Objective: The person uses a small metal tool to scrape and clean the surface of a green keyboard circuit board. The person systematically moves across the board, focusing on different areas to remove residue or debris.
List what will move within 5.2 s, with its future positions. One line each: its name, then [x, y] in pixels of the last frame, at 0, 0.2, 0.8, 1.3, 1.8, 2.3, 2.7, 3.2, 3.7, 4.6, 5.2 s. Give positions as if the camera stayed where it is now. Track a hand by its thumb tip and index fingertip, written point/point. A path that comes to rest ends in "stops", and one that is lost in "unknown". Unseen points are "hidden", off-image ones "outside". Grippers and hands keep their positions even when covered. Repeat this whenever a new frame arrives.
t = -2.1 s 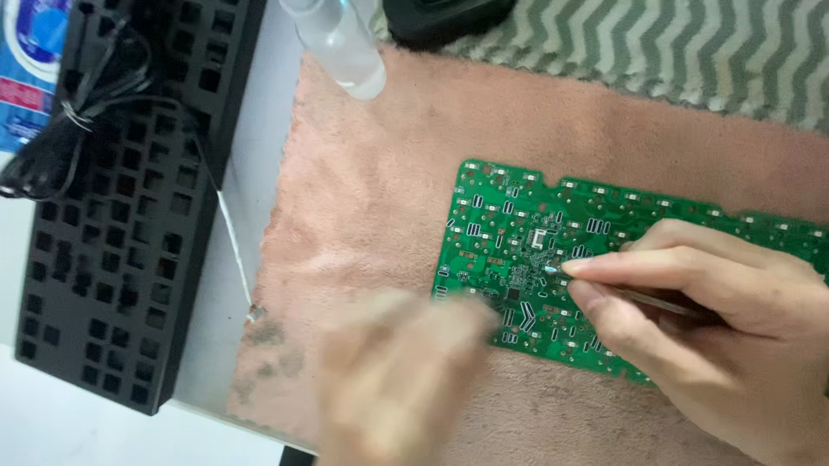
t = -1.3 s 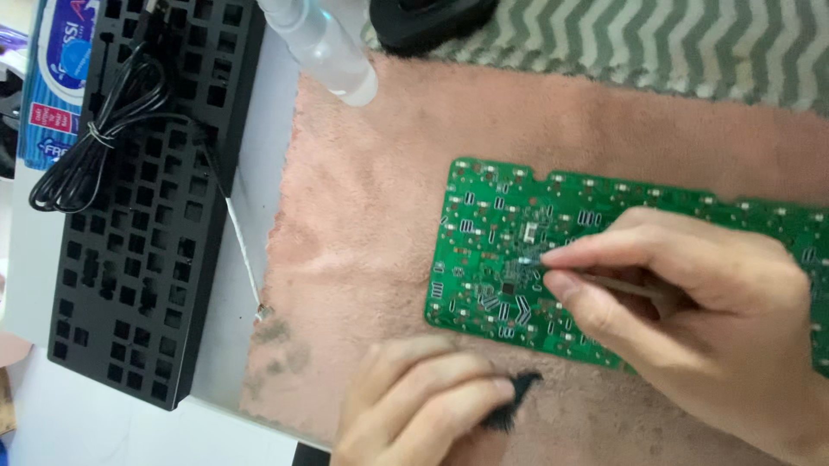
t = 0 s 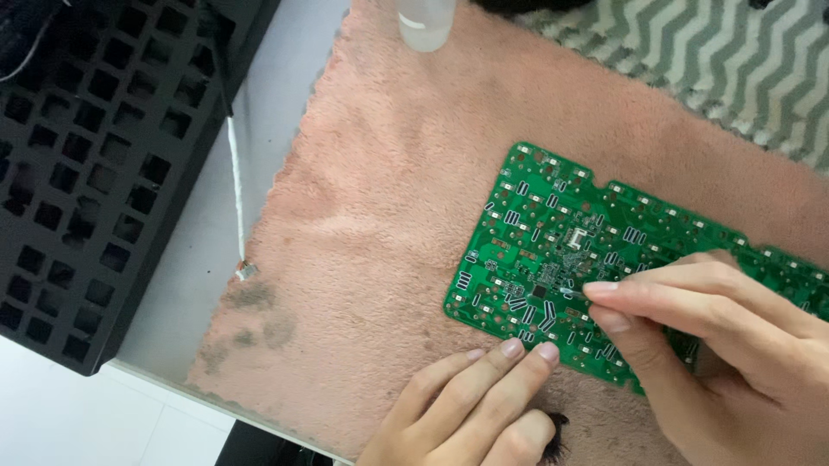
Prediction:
small metal screwdriver: [650, 318] [654, 322] [642, 332] [615, 344] [621, 349] [635, 347] [631, 344] [632, 344] [639, 344] [662, 219] [635, 224]
left hand: [540, 423]/[544, 421] [541, 420]/[544, 417] [551, 411]/[548, 413] [551, 410]/[546, 414] [550, 411]/[547, 410] [552, 414]/[551, 411] [554, 408]/[553, 406] [554, 409]/[552, 410] [557, 409]/[556, 412] [542, 395]/[547, 410] [555, 405]/[551, 410]
right hand: [598, 298]/[594, 287] [601, 295]/[599, 287] [584, 302]/[584, 294] [566, 312]/[562, 296] [572, 312]/[571, 300] [586, 307]/[583, 294] [584, 307]/[583, 295] [588, 312]/[586, 294] [591, 315]/[584, 295] [619, 233]/[654, 214] [599, 234]/[632, 221]

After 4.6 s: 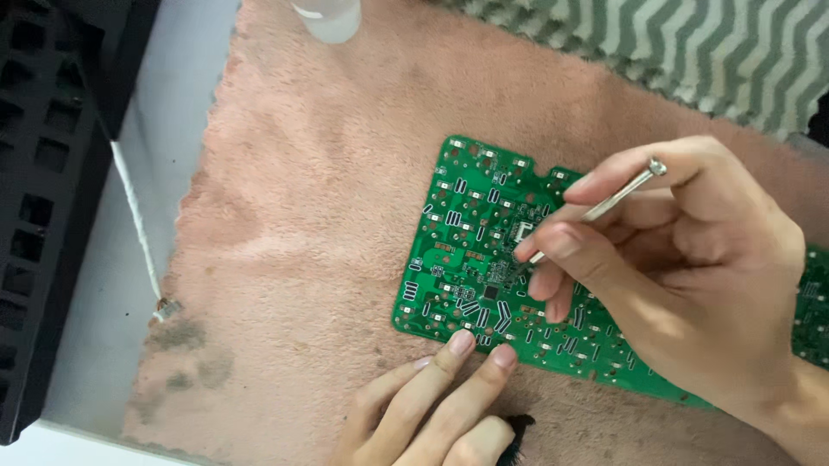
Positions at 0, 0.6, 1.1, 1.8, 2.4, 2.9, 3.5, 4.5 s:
small metal screwdriver: [597, 211] [572, 218] [570, 221] [559, 218] [584, 226] [583, 298] [582, 328] [636, 346]
small black brush: [514, 438] [517, 440] [519, 441] [519, 441] [519, 443] [510, 445] [507, 454] [517, 443]
left hand: [491, 412]/[503, 421] [505, 420]/[507, 420] [514, 422]/[509, 421] [508, 420]/[508, 423] [516, 422]/[510, 421] [496, 422]/[501, 426] [488, 435]/[495, 436] [509, 445]/[505, 430]
right hand: [555, 229]/[588, 207] [537, 231]/[568, 214] [545, 232]/[573, 217] [537, 229]/[566, 218] [545, 240]/[578, 219] [522, 289]/[557, 311] [534, 329]/[538, 320] [597, 328]/[576, 305]

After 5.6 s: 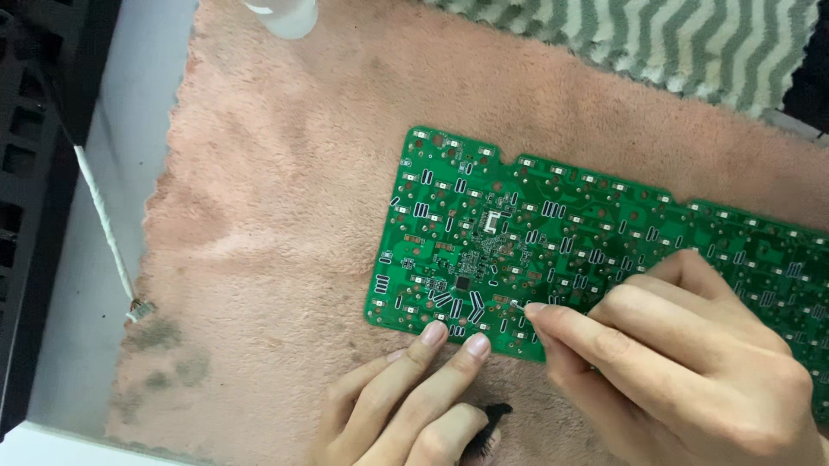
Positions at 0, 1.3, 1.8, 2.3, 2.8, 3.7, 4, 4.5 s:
small metal screwdriver: [586, 361] [593, 354] [591, 353] [610, 351] [608, 351] [605, 350] [628, 355] [674, 374]
small black brush: [487, 426] [494, 424] [494, 422] [495, 422] [499, 422] [496, 422] [490, 460] [343, 316]
left hand: [486, 419]/[478, 411] [485, 418]/[482, 411] [493, 416]/[480, 409] [492, 417]/[479, 412] [497, 431]/[486, 413] [495, 427]/[486, 415] [508, 459]/[485, 441] [365, 326]/[358, 342]
right hand: [544, 324]/[540, 315] [544, 316]/[552, 306] [549, 312]/[550, 302] [560, 316]/[560, 309] [557, 317]/[570, 305] [552, 313]/[562, 305] [571, 329]/[577, 323] [629, 365]/[606, 361]

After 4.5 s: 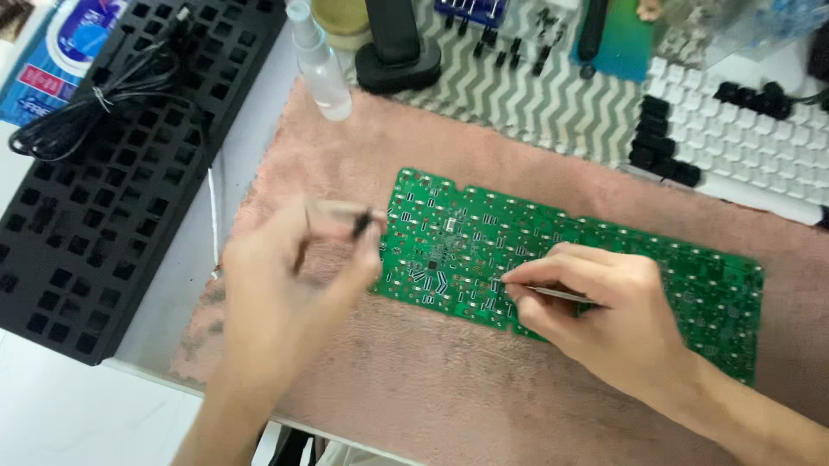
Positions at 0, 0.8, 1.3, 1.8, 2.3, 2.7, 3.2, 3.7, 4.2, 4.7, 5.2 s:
small black brush: [360, 227] [364, 216] [364, 219] [362, 227] [366, 220] [372, 212] [372, 213] [372, 212] [375, 211] [377, 212] [381, 214]
left hand: [371, 236]/[367, 239] [415, 210]/[416, 192] [420, 218]/[421, 179] [418, 223]/[418, 183] [422, 226]/[421, 181] [424, 227]/[423, 178] [422, 226]/[423, 180] [425, 226]/[422, 180] [426, 227]/[426, 182] stops

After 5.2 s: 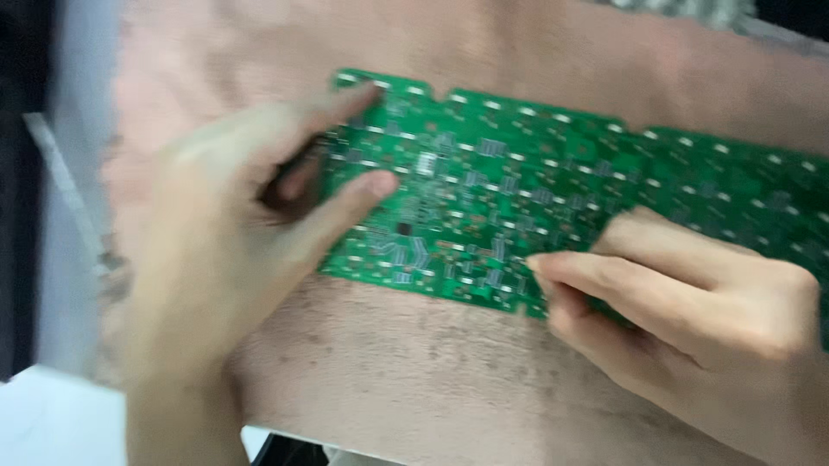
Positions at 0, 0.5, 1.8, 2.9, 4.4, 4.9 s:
small metal screwdriver: [593, 302] [587, 301] [607, 298] [611, 298] [692, 332] [643, 331]
small black brush: [293, 168] [282, 166] [287, 160] [291, 159] hidden [556, 445]
left hand: [384, 180]/[373, 91] [375, 179]/[364, 95] [377, 176]/[372, 88] [383, 174]/[376, 90] outside/[607, 429] outside/[530, 428]
right hand: [543, 280]/[540, 266] [542, 291]/[532, 267] [558, 277]/[561, 258] [557, 278]/[565, 260] [619, 318]/[604, 316] [586, 312]/[581, 300]

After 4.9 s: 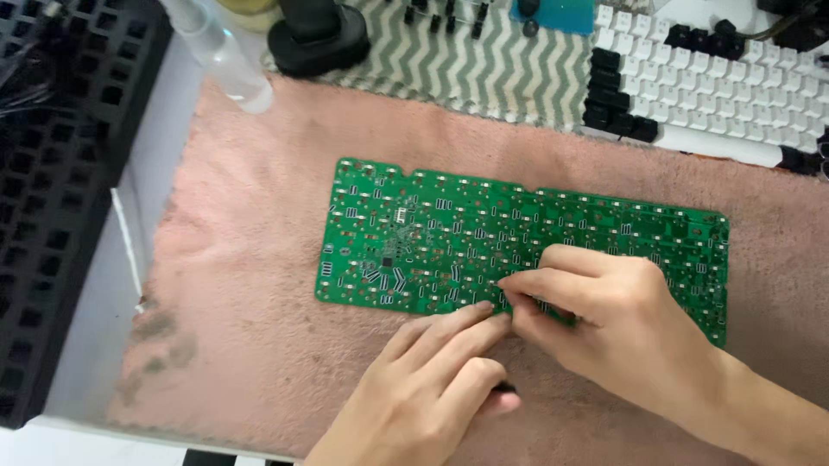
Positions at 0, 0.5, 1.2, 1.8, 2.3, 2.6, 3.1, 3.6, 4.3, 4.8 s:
small metal screwdriver: [547, 304] [538, 299] [542, 297] [561, 295] [560, 302] [561, 302] [577, 293] [611, 265] [587, 297] [582, 300]
small black brush: [504, 387] [499, 368] [502, 368] [518, 363] [518, 360] [518, 360] [518, 314] [517, 266] [484, 303] [485, 308]
left hand: [516, 398]/[486, 382] [508, 373]/[484, 368] [513, 372]/[490, 368] [534, 366]/[508, 359] [532, 363]/[510, 356] [532, 363]/[511, 354] [502, 326]/[509, 302] [506, 298]/[514, 293] [494, 312]/[454, 266] [494, 318]/[483, 316]
right hand: [512, 298]/[508, 291] [511, 292]/[506, 285] [511, 292]/[508, 283] [528, 288]/[527, 279] [526, 291]/[526, 282] [533, 294]/[529, 282] [546, 284]/[538, 276] [567, 253]/[564, 243] [552, 290]/[550, 281] [547, 294]/[546, 282]

